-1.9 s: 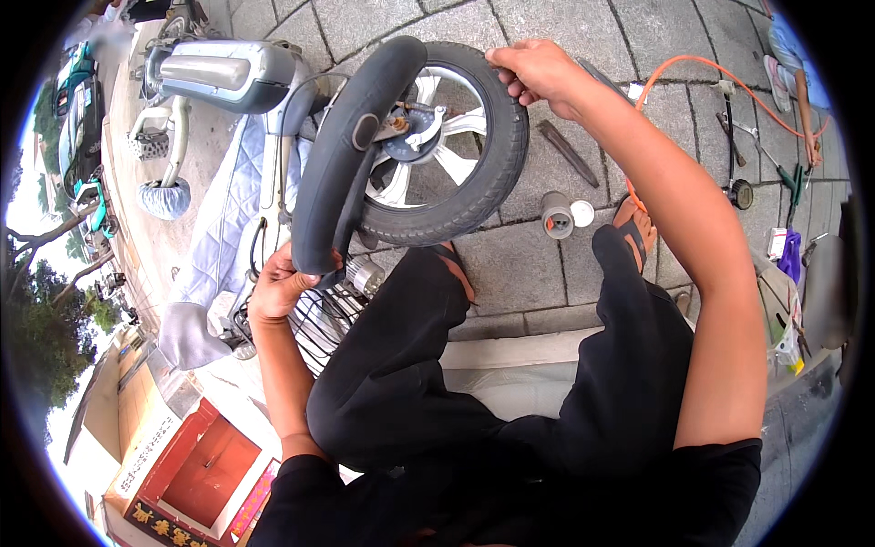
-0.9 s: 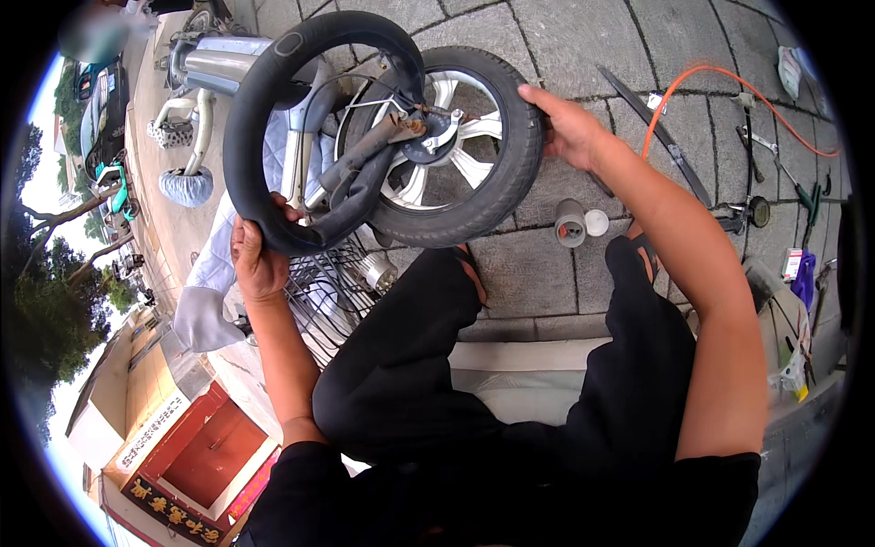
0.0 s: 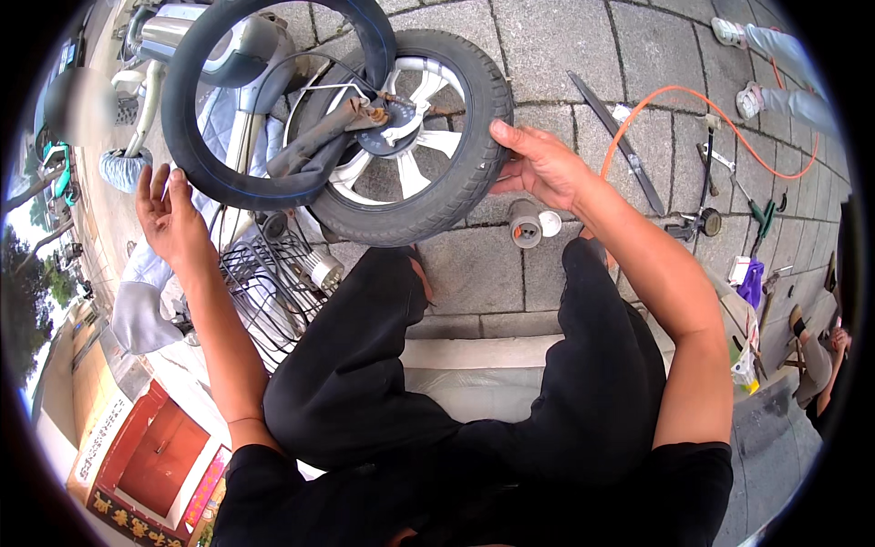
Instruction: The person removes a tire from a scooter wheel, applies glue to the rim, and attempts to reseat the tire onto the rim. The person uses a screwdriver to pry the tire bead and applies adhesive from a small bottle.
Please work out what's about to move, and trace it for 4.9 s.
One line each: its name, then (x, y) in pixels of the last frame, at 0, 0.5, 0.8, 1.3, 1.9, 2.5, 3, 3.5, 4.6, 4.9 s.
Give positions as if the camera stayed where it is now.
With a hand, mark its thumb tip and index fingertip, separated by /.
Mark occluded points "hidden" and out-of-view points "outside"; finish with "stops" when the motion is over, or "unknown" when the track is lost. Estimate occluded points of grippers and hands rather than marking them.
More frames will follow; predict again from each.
black rubber inner tube: (278, 96) (373, 68) (322, 67) (328, 43) (409, 83) (409, 87) (364, 24) stops
scooter wheel with black tire: (399, 137) (418, 142) (417, 144) (426, 145) (445, 149) (453, 146) (443, 135) (423, 121) (412, 116) (416, 117)
left hand: (169, 176)/(147, 171) (367, 141)/(373, 88) (329, 155)/(320, 102) (321, 153)/(299, 102) (410, 225)/(423, 167) (409, 210)/(424, 162) (404, 193)/(410, 138) (381, 176)/(372, 114) (378, 181)/(356, 111) (388, 185)/(341, 89)
right hand: (499, 117)/(478, 144) (480, 223)/(445, 205) (479, 221)/(444, 201) (475, 221)/(436, 197) (465, 214)/(433, 200) (464, 211)/(449, 215) (456, 192)/(439, 193) (439, 180)/(410, 173) (418, 168)/(396, 162) (418, 159)/(408, 162)

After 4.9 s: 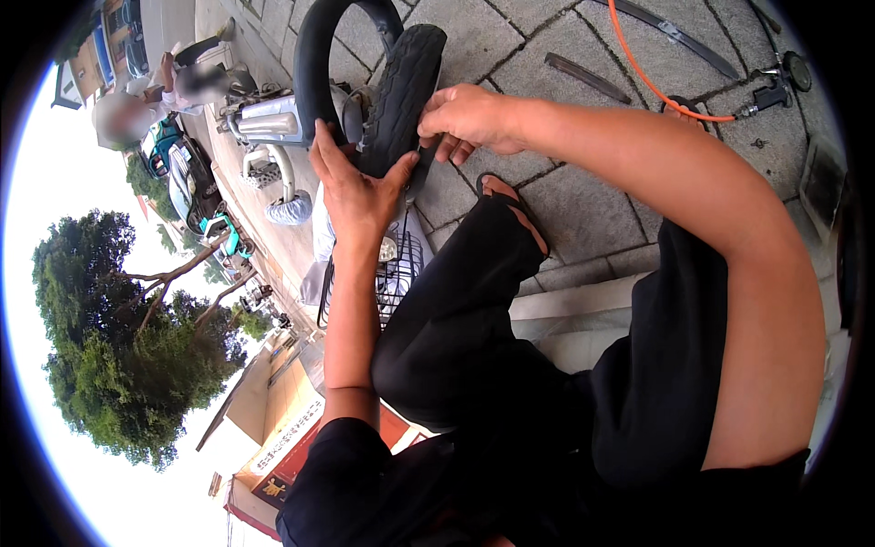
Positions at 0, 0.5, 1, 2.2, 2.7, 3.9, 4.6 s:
scooter wheel with black tire: (402, 104) (394, 109) (389, 114) (381, 123) (380, 123) (383, 129) (407, 137)
left hand: (410, 157)/(336, 118) (381, 86)/(398, 109) (376, 91)/(406, 97) (380, 118)/(405, 106) (381, 114)/(412, 97) (424, 115)/(431, 104) (441, 106)/(435, 105)
right hand: (419, 131)/(424, 135) (421, 124)/(433, 132) (416, 128)/(430, 135) (407, 121)/(429, 133) (408, 122)/(431, 133) (423, 61)/(440, 90) (429, 55)/(448, 72)

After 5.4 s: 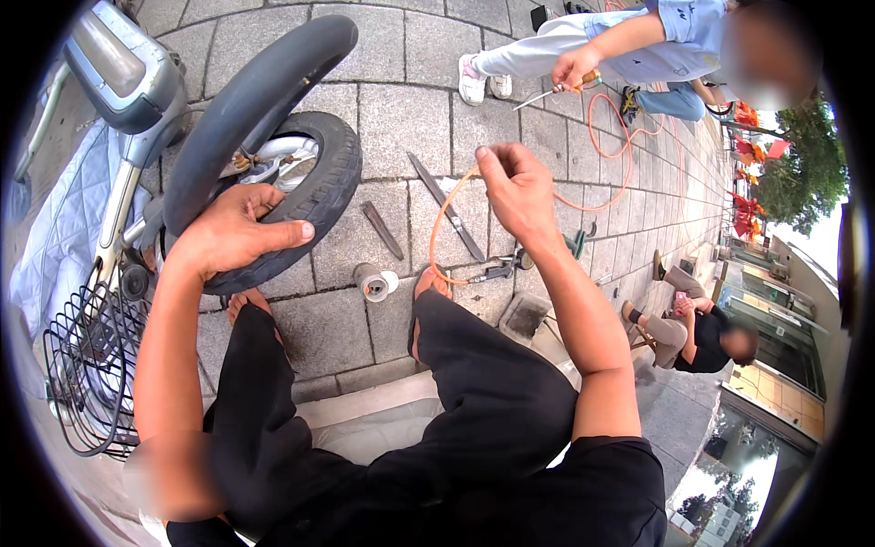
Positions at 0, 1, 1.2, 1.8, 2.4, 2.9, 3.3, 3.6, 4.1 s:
scooter wheel with black tire: (271, 198) (280, 188) (289, 188) (303, 179) (259, 199) stops
yellow-handled screwdriver: (561, 89) (561, 89) (561, 89) (528, 114) (471, 449) outside outside outside outside
left hand: (308, 231)/(296, 219) (275, 193)/(263, 218) (268, 203)/(258, 220) (284, 222)/(266, 232) (266, 162)/(244, 178) outside unknown
right hand: (485, 150)/(493, 154) (520, 134)/(520, 122) (501, 151)/(505, 138) (492, 137)/(496, 131) (479, 480)/(455, 453) (495, 519)/(472, 509) (488, 506)/(474, 490) (486, 505)/(482, 492) (489, 514)/(484, 514)

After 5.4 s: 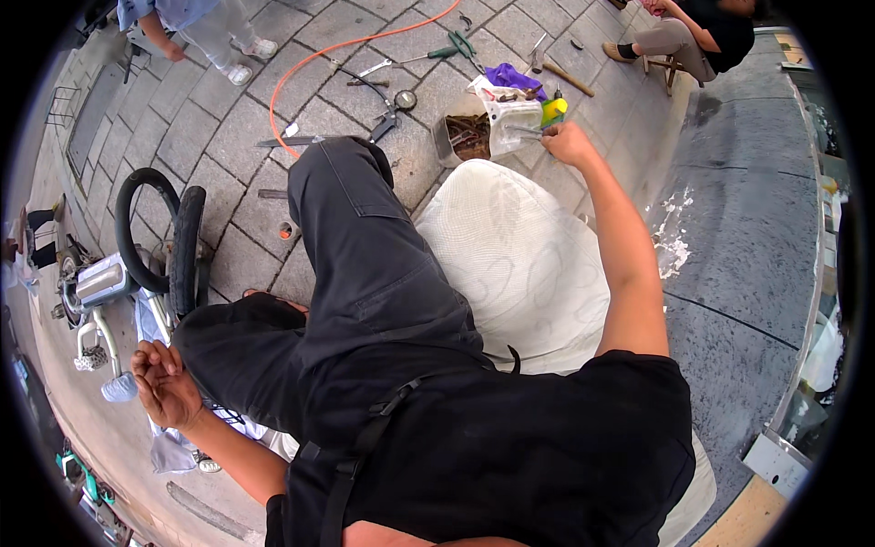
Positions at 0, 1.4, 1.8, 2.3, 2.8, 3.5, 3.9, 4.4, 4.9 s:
scooter wheel with black tire: (189, 250) (189, 250) (189, 250) (189, 250) (195, 260) (192, 264) (178, 279) stops
left hand: (136, 383)/(144, 354) (160, 407)/(164, 387) (154, 328)/(167, 321) (156, 312)/(154, 309) (164, 312)/(155, 302) (151, 335)/(143, 332) (182, 301)/(162, 292) (195, 296)/(174, 287) (194, 295)/(172, 284)
right hand: (544, 141)/(545, 138) (521, 126)/(530, 124) (461, 86)/(473, 79) (188, 192)/(188, 195) (182, 229)/(198, 210) (185, 233)/(186, 227) (189, 227)/(188, 223) (184, 248)/(190, 248) (185, 271)/(189, 276)

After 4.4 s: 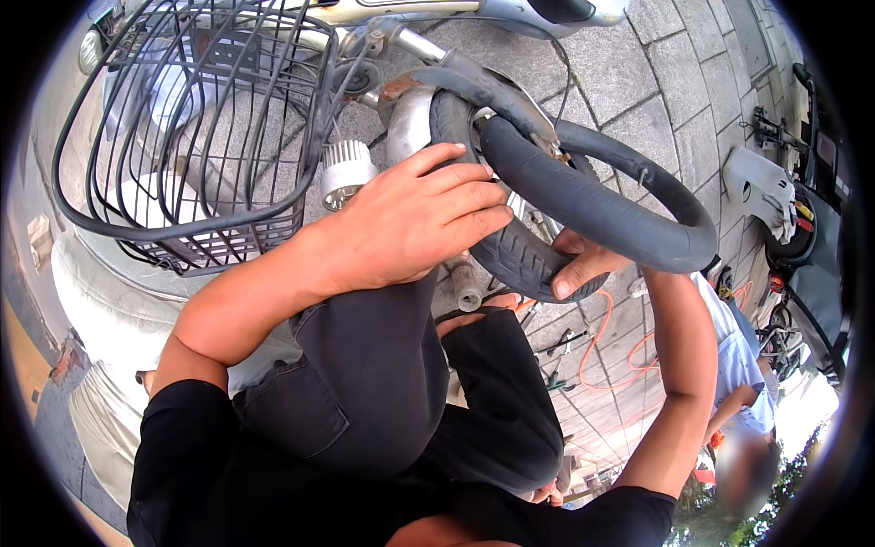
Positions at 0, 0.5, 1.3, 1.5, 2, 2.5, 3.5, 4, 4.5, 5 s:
scooter wheel with black tire: (520, 198) (525, 206) (541, 190) (543, 193) (547, 195) (547, 199) (541, 210) (544, 206) (558, 220) (562, 198)
left hand: (464, 253)/(506, 214) (468, 263)/(517, 226) (463, 265)/(507, 229) (460, 263)/(505, 228) (475, 284)/(516, 225) (541, 253)/(532, 225) (532, 275)/(543, 251) (530, 283)/(543, 250) (506, 260)/(579, 208) (530, 239)/(583, 155)
right hand: (552, 268)/(540, 224) (521, 274)/(500, 211) (542, 283)/(515, 195) (541, 285)/(517, 192) (563, 308)/(511, 228) (530, 293)/(491, 199) (569, 254)/(563, 223) (565, 262)/(562, 231) (585, 202)/(580, 216) (652, 193)/(622, 191)

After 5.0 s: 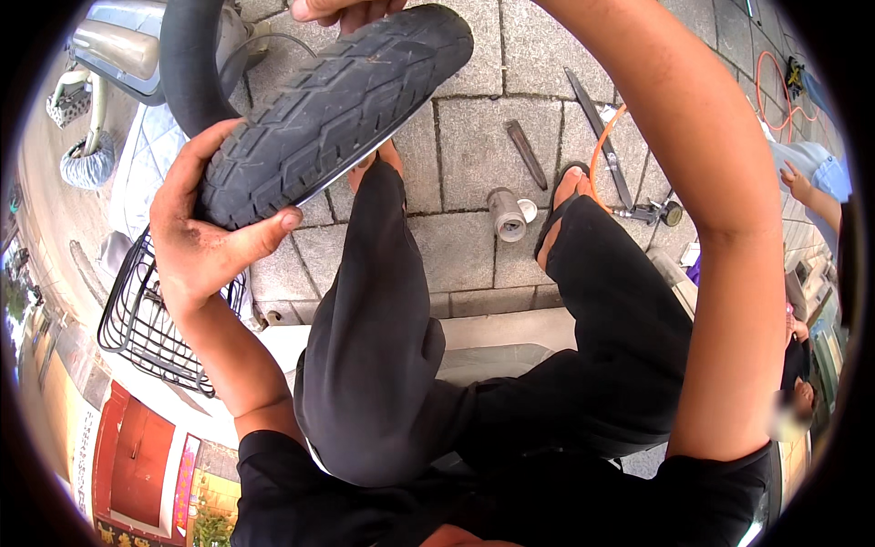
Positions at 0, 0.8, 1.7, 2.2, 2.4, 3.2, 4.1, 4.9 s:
scooter wheel with black tire: (335, 116) (333, 114) (319, 139) (311, 136) (308, 137) (347, 155) (325, 154) (359, 165)
left hand: (292, 214)/(240, 123) (283, 219)/(222, 137) (285, 254)/(229, 192) (268, 234)/(219, 199) (269, 231)/(224, 207) (305, 270)/(235, 204) (255, 204)/(229, 192) (283, 237)/(198, 173)
right hand: (316, 10)/(364, 24) (453, 65)/(423, 28) (490, 94)/(420, 28) (475, 80)/(416, 17) (477, 82)/(420, 15) (401, 40)/(420, 31) (410, 36)/(452, 10) (533, 111)/(529, 96)

